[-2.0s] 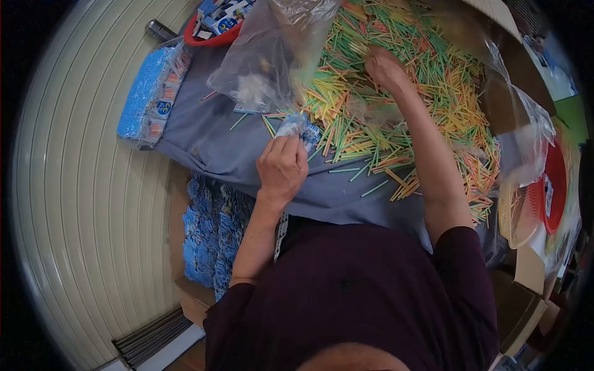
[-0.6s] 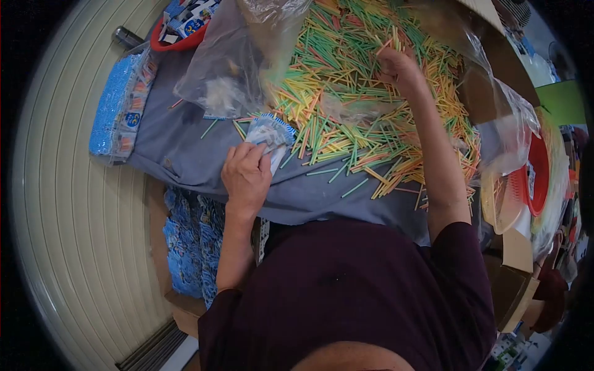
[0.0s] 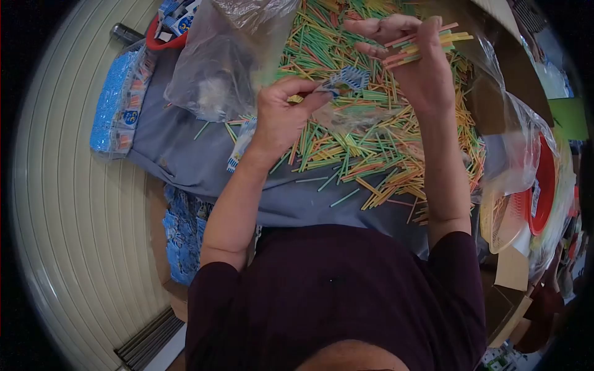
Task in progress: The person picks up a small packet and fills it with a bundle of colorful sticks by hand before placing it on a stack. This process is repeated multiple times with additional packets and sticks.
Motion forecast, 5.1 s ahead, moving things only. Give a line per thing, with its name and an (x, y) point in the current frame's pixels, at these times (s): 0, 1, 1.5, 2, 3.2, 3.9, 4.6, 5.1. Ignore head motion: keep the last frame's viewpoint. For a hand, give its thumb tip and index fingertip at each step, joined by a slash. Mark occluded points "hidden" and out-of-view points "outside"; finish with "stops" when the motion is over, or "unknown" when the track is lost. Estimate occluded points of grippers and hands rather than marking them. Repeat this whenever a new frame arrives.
small blue and white packet: (342, 83) (323, 122) (195, 160) stops
small blue and white packet: (243, 146) (243, 146) (243, 146) (249, 141) (278, 125) (252, 137) (338, 77) (332, 91)
bundle of mostly green sticks: hidden hidden hidden (361, 31) (366, 53) (364, 70) (365, 53) hidden
left hand: (322, 97)/(321, 89) (316, 134)/(320, 120) (225, 151)/(213, 138) (261, 157)/(259, 152) (265, 132)/(264, 130) (257, 156)/(255, 144) (330, 96)/(328, 88) (328, 102)/(330, 85)
right hand: (440, 19)/(378, 26) (346, 31)/(327, 42) (325, 58)/(329, 49) (340, 37)/(339, 38) (384, 14)/(327, 26) (370, 38)/(334, 63) (349, 37)/(315, 61) (314, 61)/(295, 74)

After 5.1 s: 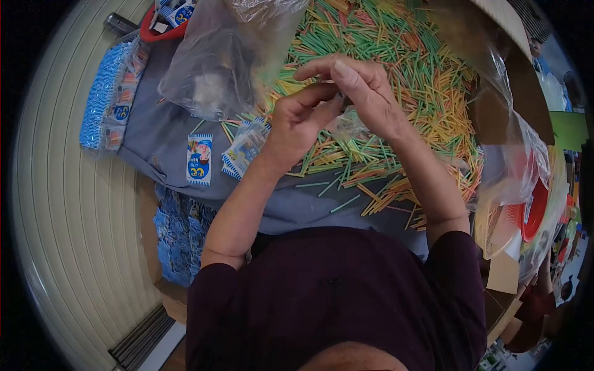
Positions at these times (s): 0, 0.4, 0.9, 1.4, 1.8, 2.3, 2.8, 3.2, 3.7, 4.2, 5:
small blue and white packet: (342, 96) (204, 153) (206, 156) (206, 156) (206, 156) (206, 156) (206, 156) (206, 156) (206, 156) hidden hidden
small blue and white packet: (247, 147) (247, 147) (247, 147) (248, 141) (250, 142) (302, 110) (366, 78) (369, 76) (361, 57) (203, 158) (204, 160)
bundle of mostly green sticks: hidden hidden hidden hidden (359, 34) (410, 31) (423, 61) (433, 56) hidden hidden hidden
left hand: (338, 108)/(340, 90) (196, 156)/(201, 151) (261, 166)/(253, 151) (257, 155)/(256, 150) (258, 160)/(258, 154) (288, 128)/(283, 121) (349, 93)/(346, 84) (355, 89)/(352, 77) (345, 79)/(344, 63) (203, 162)/(204, 150) (264, 161)/(263, 155)
right hand: (331, 66)/(306, 77) (299, 82)/(306, 64) (316, 58)/(319, 46) (309, 46)/(316, 35) (330, 16)/(325, 27) (370, 5)/(332, 19) (411, 37)/(375, 42) (427, 34)/(386, 33) (415, 17)/outside (384, 97)/(380, 84) (383, 70)/(386, 64)

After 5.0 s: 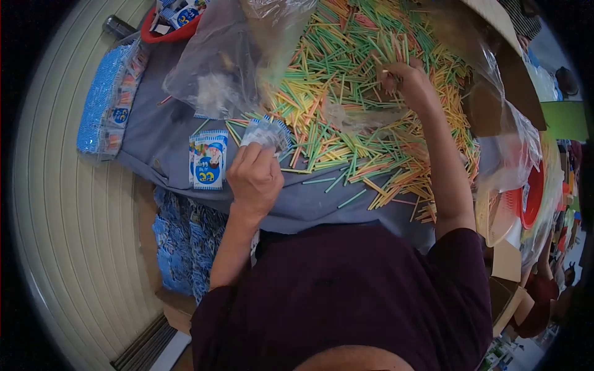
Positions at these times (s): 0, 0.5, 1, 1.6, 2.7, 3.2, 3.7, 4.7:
small blue and white packet: (263, 138) (267, 136) (266, 139) (286, 128) (369, 65) (366, 59) (354, 48) (318, 88)
bundle of colorful sticks: (392, 58) (368, 45) (360, 55) (390, 44) (409, 38) (399, 39) hidden hidden
left hand: (272, 158)/(271, 152) (265, 152)/(267, 142) (261, 155)/(261, 148) (278, 145)/(273, 140) (361, 77)/(355, 70) (360, 67)/(360, 61) (347, 45)/(352, 41) (318, 103)/(323, 91)
right hand: (383, 69)/(385, 63) (356, 61)/(359, 56) (365, 55)/(362, 51) (390, 40)/(393, 53) (393, 17)/(381, 14) (396, 17)/(359, 11) (363, 47)/(353, 27) (370, 84)/(362, 82)

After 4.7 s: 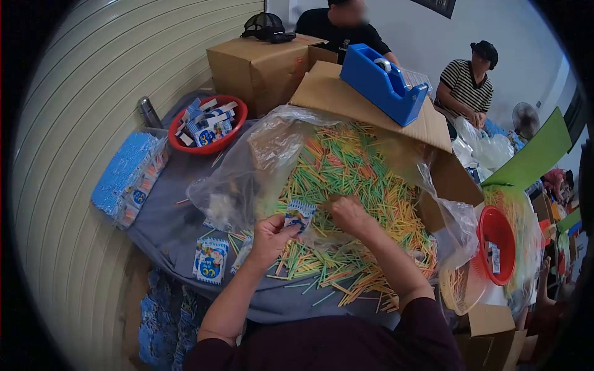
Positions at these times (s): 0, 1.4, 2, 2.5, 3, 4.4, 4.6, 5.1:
small blue and white packet: (297, 217) (325, 226) (303, 241) (277, 244) (273, 250) (214, 259) stops
left hand: (297, 228)/(300, 219) (320, 235)/(319, 226) (301, 246)/(302, 237) (285, 255)/(282, 243) (282, 258)/(279, 246) (249, 261)/(241, 248) (266, 267)/(262, 255) (260, 264)/(260, 259)
right hand: (336, 211)/(330, 210) (352, 221)/(349, 217) (320, 235)/(313, 236) (293, 234)/(279, 232) (280, 248)/(270, 237) (337, 203)/(336, 197) (319, 177)/(321, 171) (316, 149)/(318, 145)

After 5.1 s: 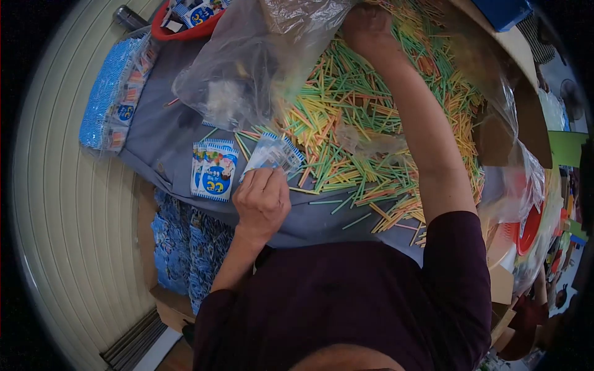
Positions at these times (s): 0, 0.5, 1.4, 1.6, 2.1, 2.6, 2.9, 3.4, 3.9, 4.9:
small blue and white packet: (270, 157) (273, 155) (274, 152) (275, 153) (275, 154) (290, 161) (365, 118) (389, 99) (390, 98) (336, 183)
bundle of colorful sticks: hidden hidden (382, 90) (383, 94) (376, 84) (405, 82) (451, 103) (447, 87) hidden hidden
left hand: (278, 176)/(278, 170) (279, 176)/(280, 166) (278, 174)/(278, 166) (273, 172)/(273, 166) (269, 173)/(270, 167) (280, 174)/(279, 170) (359, 139)/(353, 130) (379, 120)/(378, 106) (378, 108)/(378, 97) (307, 200)/(314, 189)
right hand: (363, 21)/(365, 18) (351, 33)/(354, 32) (385, 73)/(373, 72) (385, 77)/(373, 78) (374, 72)/(376, 80) (402, 71)/(388, 84) (468, 75)/(429, 74) (439, 74)/(386, 82) (408, 63)/(369, 60) (395, 112)/(391, 97)

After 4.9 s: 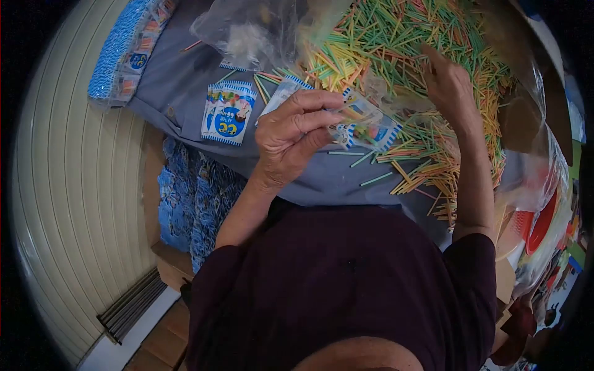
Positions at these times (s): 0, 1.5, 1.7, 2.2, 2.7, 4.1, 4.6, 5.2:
small blue and white packet: (365, 124) (396, 89) (372, 81) (354, 96) (325, 117) (233, 113) stops
small blue and white packet: (283, 98) (283, 98) (283, 98) (283, 98) (283, 98) (295, 99) stops
bundle of colorful sticks: hidden hidden hidden hidden hidden hidden (383, 2) outside
left hand: (332, 136)/(341, 123) (374, 96)/(379, 86) (361, 93)/(369, 86) (350, 106)/(350, 93) (327, 124)/(327, 110) (299, 116)/(298, 110) (295, 114)/(295, 114) (293, 113)/(294, 109)
right hand: (425, 72)/(423, 55) (416, 71)/(416, 57) (371, 91)/(370, 57) (369, 101)/(361, 86) (338, 127)/(323, 110) outside (385, 11)/(389, 5) (412, 1)/outside

